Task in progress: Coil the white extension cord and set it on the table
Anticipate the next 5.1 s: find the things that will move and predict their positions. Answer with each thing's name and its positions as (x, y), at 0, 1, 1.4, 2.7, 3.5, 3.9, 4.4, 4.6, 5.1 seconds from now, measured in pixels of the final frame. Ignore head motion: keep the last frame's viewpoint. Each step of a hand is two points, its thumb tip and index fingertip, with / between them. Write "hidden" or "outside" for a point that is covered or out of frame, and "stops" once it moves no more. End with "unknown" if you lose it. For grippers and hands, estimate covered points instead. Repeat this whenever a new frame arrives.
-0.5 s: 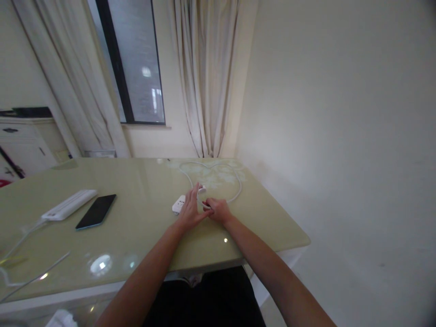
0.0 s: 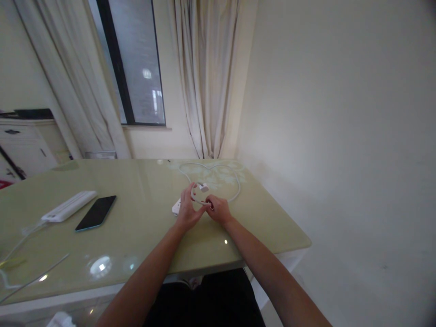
white extension cord: (202, 202) (200, 195) (200, 195) (193, 190) (194, 196) (190, 194) (190, 199) (191, 197) (193, 194)
left hand: (208, 204)/(194, 182) (184, 189)/(200, 187) (195, 191)/(203, 190) (184, 190)/(189, 191) (203, 200)/(208, 195) (178, 181)/(186, 191) (178, 170)/(185, 181) (186, 172)/(189, 181) (189, 171)/(186, 182)
right hand: (203, 204)/(206, 204) (197, 205)/(199, 206) (202, 199)/(207, 204) (207, 199)/(208, 208) (205, 201)/(201, 205) (200, 203)/(197, 204) (194, 210)/(198, 211) (194, 211)/(198, 212) (192, 213)/(194, 199)

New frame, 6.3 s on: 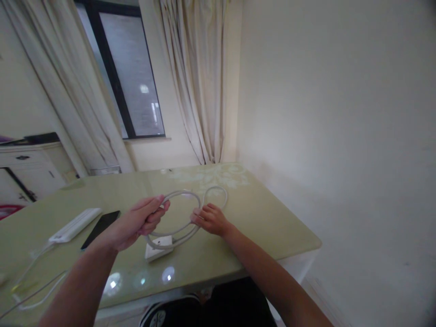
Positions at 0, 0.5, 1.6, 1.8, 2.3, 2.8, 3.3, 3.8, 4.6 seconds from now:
white extension cord: (185, 224) (186, 225) (200, 203) (198, 211) (184, 214) (179, 222) (191, 216) (194, 212) (192, 206)
left hand: (163, 198)/(163, 206) (175, 186)/(184, 187) (209, 198)/(203, 214) (195, 185)/(189, 204) (170, 169)/(176, 180) (183, 178)/(187, 181) (199, 196)/(202, 196) (195, 193)/(200, 208) (205, 204)/(205, 212)
right hand: (193, 223)/(190, 220) (195, 222)/(199, 222) (195, 223)/(195, 222) (195, 221)/(192, 217) (199, 218)/(192, 205) (200, 216)/(189, 212) (198, 219)/(199, 215) (195, 223)/(195, 209) (198, 212)/(201, 209)

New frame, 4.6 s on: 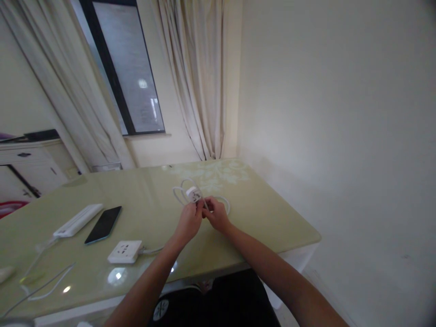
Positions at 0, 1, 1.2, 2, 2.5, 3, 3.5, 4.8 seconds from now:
white extension cord: (193, 202) (197, 204) (195, 202) (193, 200) (167, 205) (138, 206) (133, 204) (161, 195)
left hand: (205, 199)/(206, 208) (194, 194)/(196, 197) (189, 190)/(194, 191) (204, 194)/(206, 197) (158, 167)/(160, 180) (75, 183)/(67, 199) (66, 209)/(57, 214) (138, 177)/(140, 181)
right hand: (199, 208)/(201, 205) (202, 204)/(204, 201) (197, 211)/(197, 206) (203, 206)/(200, 200) (201, 214)/(196, 211) (206, 195)/(202, 194) (222, 180)/(223, 180) (193, 221)/(187, 222)

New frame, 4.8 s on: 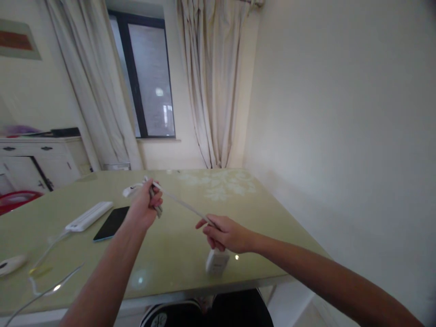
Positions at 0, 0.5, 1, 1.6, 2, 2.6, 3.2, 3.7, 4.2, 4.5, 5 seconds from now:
white extension cord: (174, 200) (194, 212) (195, 212) (205, 218) (202, 212) (192, 208) (212, 209) (226, 203) (235, 193) (236, 193) (240, 189)
left hand: (154, 180)/(155, 184) (185, 186)/(188, 197) (184, 193)/(185, 209) (206, 205)/(202, 222) (193, 194)/(189, 217) (177, 190)/(179, 212) (199, 201)/(200, 212) (205, 210)/(205, 212) (206, 212)/(206, 214) stops
right hand: (203, 229)/(196, 229) (213, 232)/(205, 226) (214, 227)/(213, 228) (216, 214)/(213, 200) (212, 209)/(213, 220) (208, 214)/(195, 226) (221, 205)/(222, 209) (237, 202)/(235, 202) (244, 189)/(245, 192) (240, 196)/(245, 193) (231, 197)/(229, 194)

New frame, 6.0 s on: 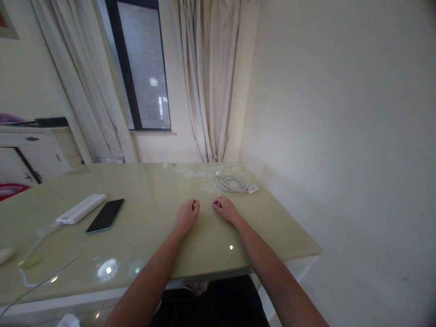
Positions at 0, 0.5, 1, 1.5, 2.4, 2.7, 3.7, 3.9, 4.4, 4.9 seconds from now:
white extension cord: (235, 183) (235, 183) (235, 183) (235, 183) (235, 183) (235, 184) (224, 193) (210, 199) (192, 198) (195, 194)
left hand: (198, 201)/(198, 207) (198, 201)/(198, 210) (198, 201)/(198, 211) (198, 202)/(198, 211) (199, 202)/(198, 212) (198, 202)/(198, 212) (200, 201)/(202, 210) (190, 195)/(197, 202) (171, 197)/(176, 196) (180, 194)/(182, 194)
right hand: (213, 206)/(213, 206) (214, 205)/(213, 206) (214, 205)/(213, 206) (214, 205)/(213, 205) (227, 196)/(231, 187) (226, 194)/(231, 189) (211, 202)/(214, 201) (198, 210)/(199, 205) (192, 220)/(196, 214) (199, 201)/(201, 210)

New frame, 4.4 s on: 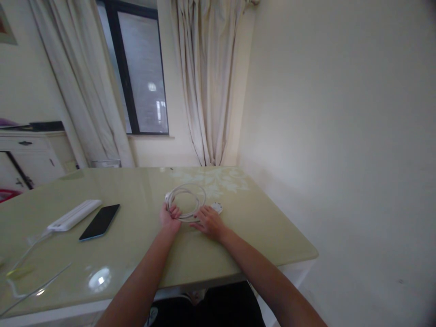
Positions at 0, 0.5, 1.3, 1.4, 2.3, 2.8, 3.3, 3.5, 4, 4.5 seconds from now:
white extension cord: (189, 203) (193, 198) (217, 200) (218, 202) (218, 220) (218, 227) (222, 220) (218, 203) (222, 193) (224, 197)
left hand: (168, 201)/(173, 200) (177, 198)/(180, 198) (202, 202)/(206, 208) (203, 202)/(207, 208) (185, 196)/(184, 195) (170, 196)/(172, 192) (165, 179)/(173, 185) (138, 162)/(150, 169) (103, 156)/(123, 162) (132, 161)/(146, 166)
right hand: (189, 225)/(193, 218) (196, 205)/(198, 215) (222, 195)/(226, 199) (225, 195)/(228, 199) (212, 202)/(214, 200) (228, 195)/(227, 201) (237, 189)/(239, 192) (234, 191)/(236, 189) (251, 185)/(252, 186) (244, 180)/(247, 181)

